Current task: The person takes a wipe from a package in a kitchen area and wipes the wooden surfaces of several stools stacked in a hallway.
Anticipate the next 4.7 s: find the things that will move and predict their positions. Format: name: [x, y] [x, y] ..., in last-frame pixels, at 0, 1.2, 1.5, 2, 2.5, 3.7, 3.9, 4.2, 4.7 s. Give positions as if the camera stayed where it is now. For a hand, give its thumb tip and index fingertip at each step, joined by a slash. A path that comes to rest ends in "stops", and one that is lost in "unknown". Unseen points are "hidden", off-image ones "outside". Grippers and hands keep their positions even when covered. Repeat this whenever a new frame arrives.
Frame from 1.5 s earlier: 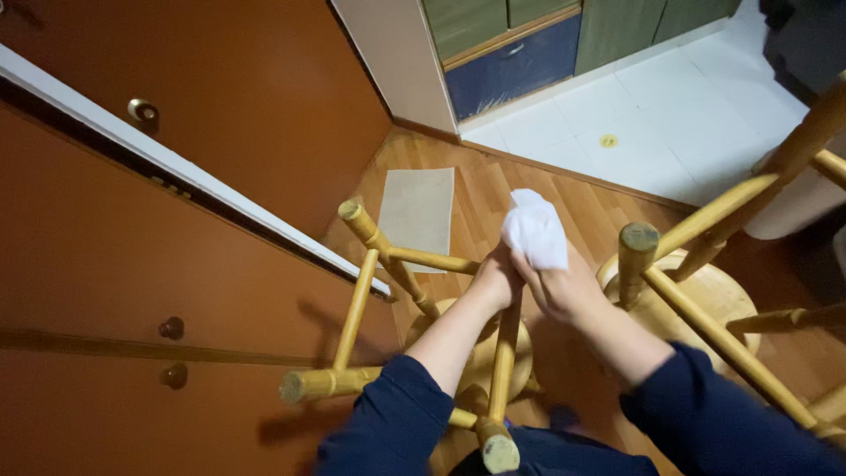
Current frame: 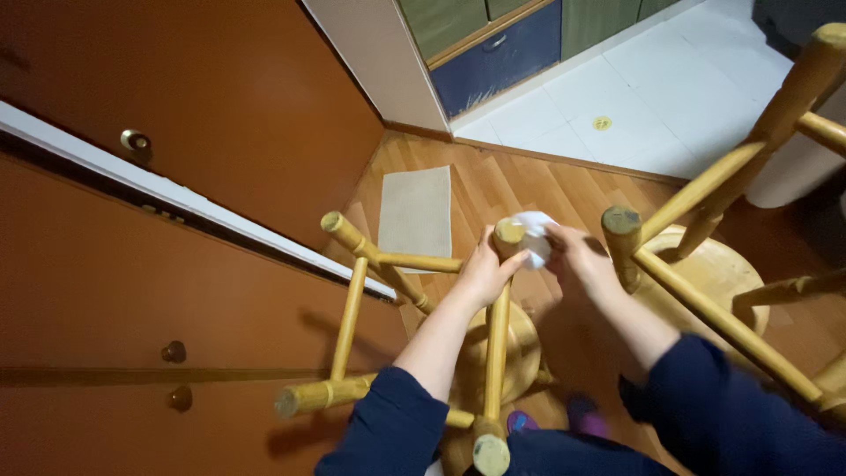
white wipe: [534, 235] [509, 222] [532, 232] [490, 247] [526, 262] [510, 237] [497, 226] [480, 235] [450, 210]
left hand: [524, 253]/[504, 231] [518, 257]/[512, 232] [520, 262]/[509, 227] [522, 264]/[515, 259] [499, 284]/[487, 257] [475, 291]/[478, 261] [474, 288]/[476, 268] [475, 295]/[475, 261] [465, 284]/[459, 257]
right hand: [549, 226]/[535, 232] [506, 244]/[502, 233] [533, 244]/[523, 235] [504, 232]/[495, 242] [560, 247]/[534, 243] [496, 245]/[496, 238] [501, 219]/[491, 236] [476, 237]/[472, 239] [454, 198]/[430, 209]

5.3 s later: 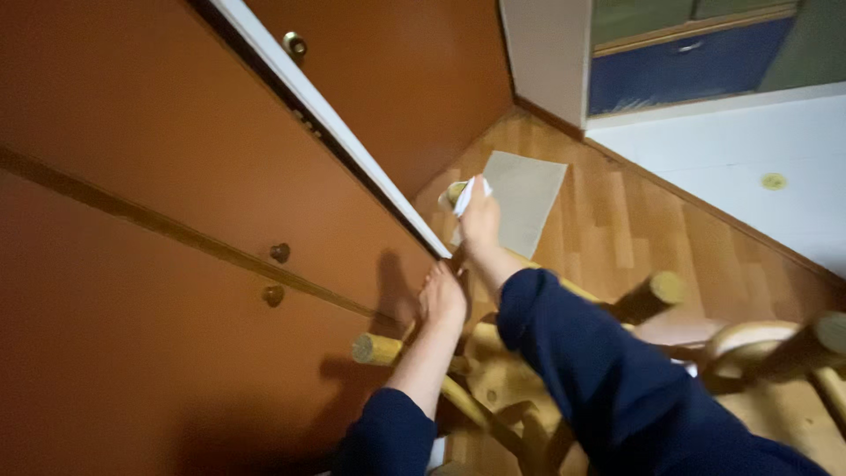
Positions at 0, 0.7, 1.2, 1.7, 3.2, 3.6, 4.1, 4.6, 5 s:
white wipe: [465, 197] [472, 195] [432, 190] [461, 164] [436, 328] [423, 364] [432, 355] [400, 356] [409, 363]
light wooden stool: [500, 346] [499, 345] [500, 342] [506, 339] [533, 325] [553, 327] [546, 321] [546, 338] [549, 336]
left hand: [453, 268]/[449, 266] [451, 263]/[447, 266] [450, 281]/[445, 276] [457, 277]/[454, 268] [436, 337]/[444, 317] [473, 347]/[458, 334] [452, 378]/[464, 373] [411, 338]/[436, 330] [417, 344]/[428, 338]
right hand: [480, 177]/[455, 192] [479, 192]/[459, 204] [429, 166]/[423, 181] [459, 149]/[450, 156] [432, 328]/[419, 328] [403, 331]/[398, 335] [408, 363]/[415, 338] [377, 335]/[403, 360] [383, 361]/[401, 369]

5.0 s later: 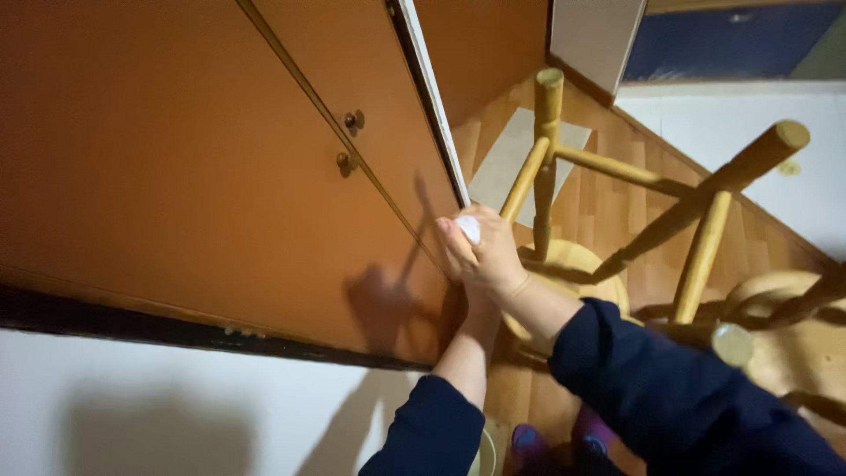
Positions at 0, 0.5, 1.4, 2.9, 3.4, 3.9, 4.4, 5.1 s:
white wipe: [465, 231] [495, 275] [726, 307] outside [728, 388] [712, 371] [754, 372] [675, 341]
light wooden stool: [592, 241] [587, 234] [625, 234] [649, 234] [646, 243] [633, 249] [650, 247] [623, 249]
left hand: [453, 244]/[467, 236] [493, 238]/[495, 234] [704, 354]/[709, 305] [713, 355]/[722, 303] [700, 348]/[733, 296] [681, 347]/[720, 308] [676, 368]/[678, 277] [590, 357]/[642, 313]
right hand: [442, 225]/[455, 240] [498, 258]/[494, 283] [733, 332]/[735, 300] [823, 311]/[810, 311] [716, 390]/[713, 381] [719, 406]/[705, 377] [760, 405]/[736, 369] [639, 343]/[665, 317]

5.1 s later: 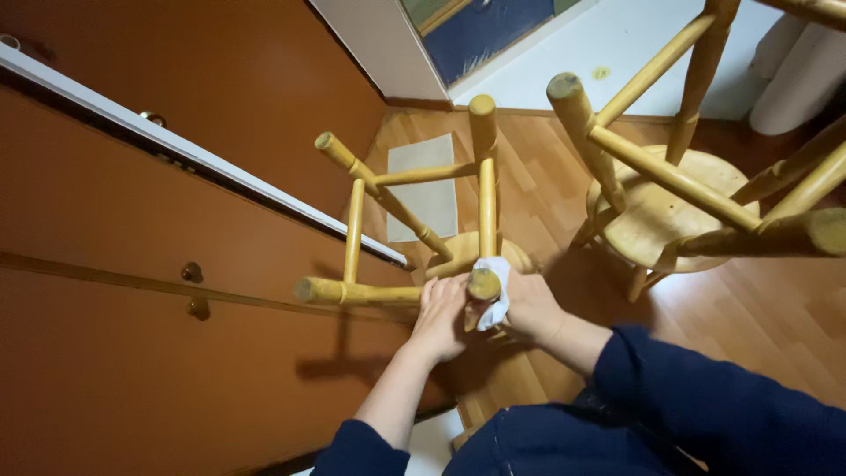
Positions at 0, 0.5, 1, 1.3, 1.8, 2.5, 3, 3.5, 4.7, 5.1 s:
white wipe: [496, 290] [521, 291] [543, 300] [512, 311] [442, 315] [488, 248] [462, 255] [480, 271] [437, 325] [424, 275]
light wooden stool: [431, 241] [428, 244] [421, 238] [421, 238] [421, 238] [421, 238] [419, 230] stops
left hand: [464, 337]/[475, 279] [468, 334]/[468, 279] [443, 275]/[489, 292] [460, 311]/[477, 297] [407, 301]/[424, 285] [509, 279]/[489, 267] [460, 285]/[455, 257] [442, 245]/[459, 244] [442, 319]/[440, 316] [436, 273]/[430, 279]
right hand: [471, 308]/[481, 275] [502, 305]/[503, 298] [555, 281]/[527, 273] [516, 311]/[488, 303] [489, 356]/[435, 323] [512, 277]/[497, 223] [484, 277]/[467, 260] [472, 284]/[463, 274] [450, 311]/[435, 284] [455, 319]/[442, 288]

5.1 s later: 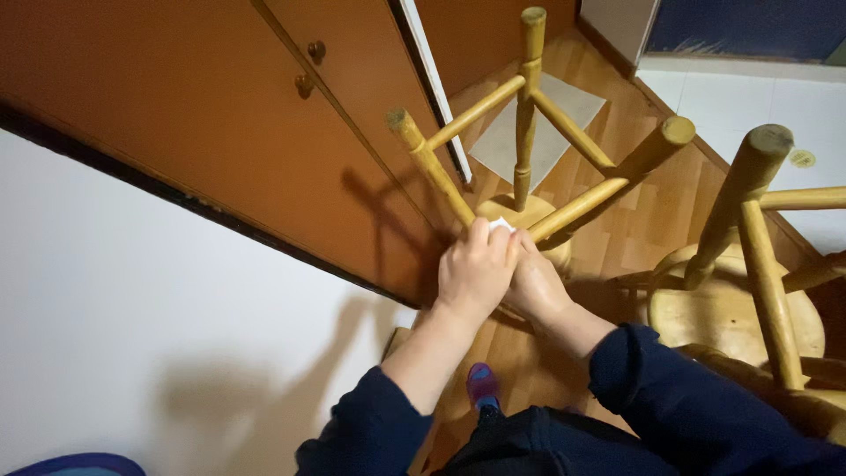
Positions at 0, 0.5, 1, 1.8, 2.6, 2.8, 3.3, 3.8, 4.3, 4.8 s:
white wipe: [500, 227] [456, 250] [469, 244] [530, 285] [499, 289] [512, 303] [503, 291] [573, 277] [601, 305] [508, 287]
light wooden stool: [526, 182] [536, 182] [539, 178] [543, 184] [546, 216] [546, 220] [547, 217] [545, 219] [523, 213] [525, 203]
left hand: [511, 234]/[501, 235] [456, 240]/[461, 250] [487, 264]/[475, 260] [488, 277]/[527, 255] [468, 306]/[486, 253] [478, 312]/[491, 257] [511, 310]/[515, 296] [523, 318]/[528, 284] [527, 306]/[520, 265] [516, 297]/[532, 275]
right hand: [489, 280]/[499, 247] [487, 274]/[495, 243] [484, 272]/[495, 233] [529, 333]/[525, 297] [505, 307]/[504, 278] [515, 320]/[512, 287] [516, 351]/[504, 332] [568, 325]/[554, 296] [588, 356]/[567, 332] [531, 329]/[509, 292]

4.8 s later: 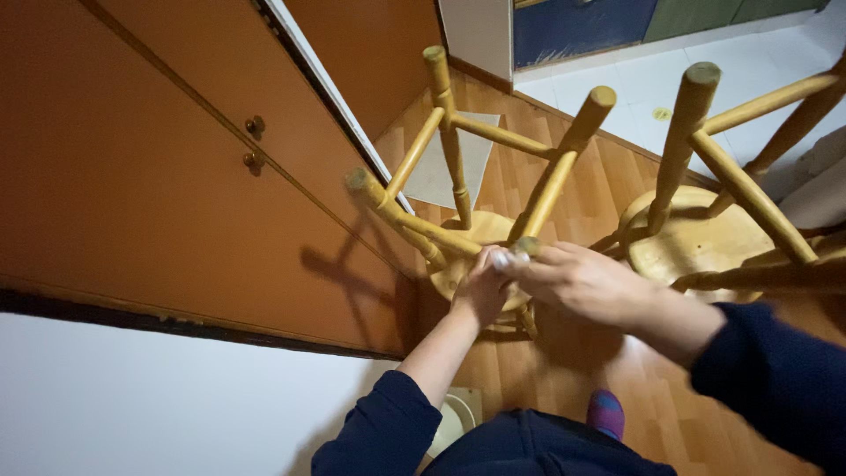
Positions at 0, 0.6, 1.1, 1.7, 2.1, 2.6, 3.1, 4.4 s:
white wipe: [506, 260] [501, 298] [554, 253] [503, 246] [597, 226] [545, 275] [499, 265] [603, 154]
left hand: [508, 284]/[513, 259] [500, 292]/[481, 247] [483, 276]/[487, 243] [501, 282]/[485, 243] [494, 288]/[482, 245] [488, 287]/[478, 246] [486, 284]/[487, 245] [487, 291]/[468, 248]
right hand: [540, 289]/[509, 264] [517, 290]/[508, 271] [544, 258]/[549, 274] [538, 282]/[514, 259] [598, 255]/[588, 230] [543, 279]/[547, 265] [503, 280]/[499, 271] [610, 158]/[603, 145]

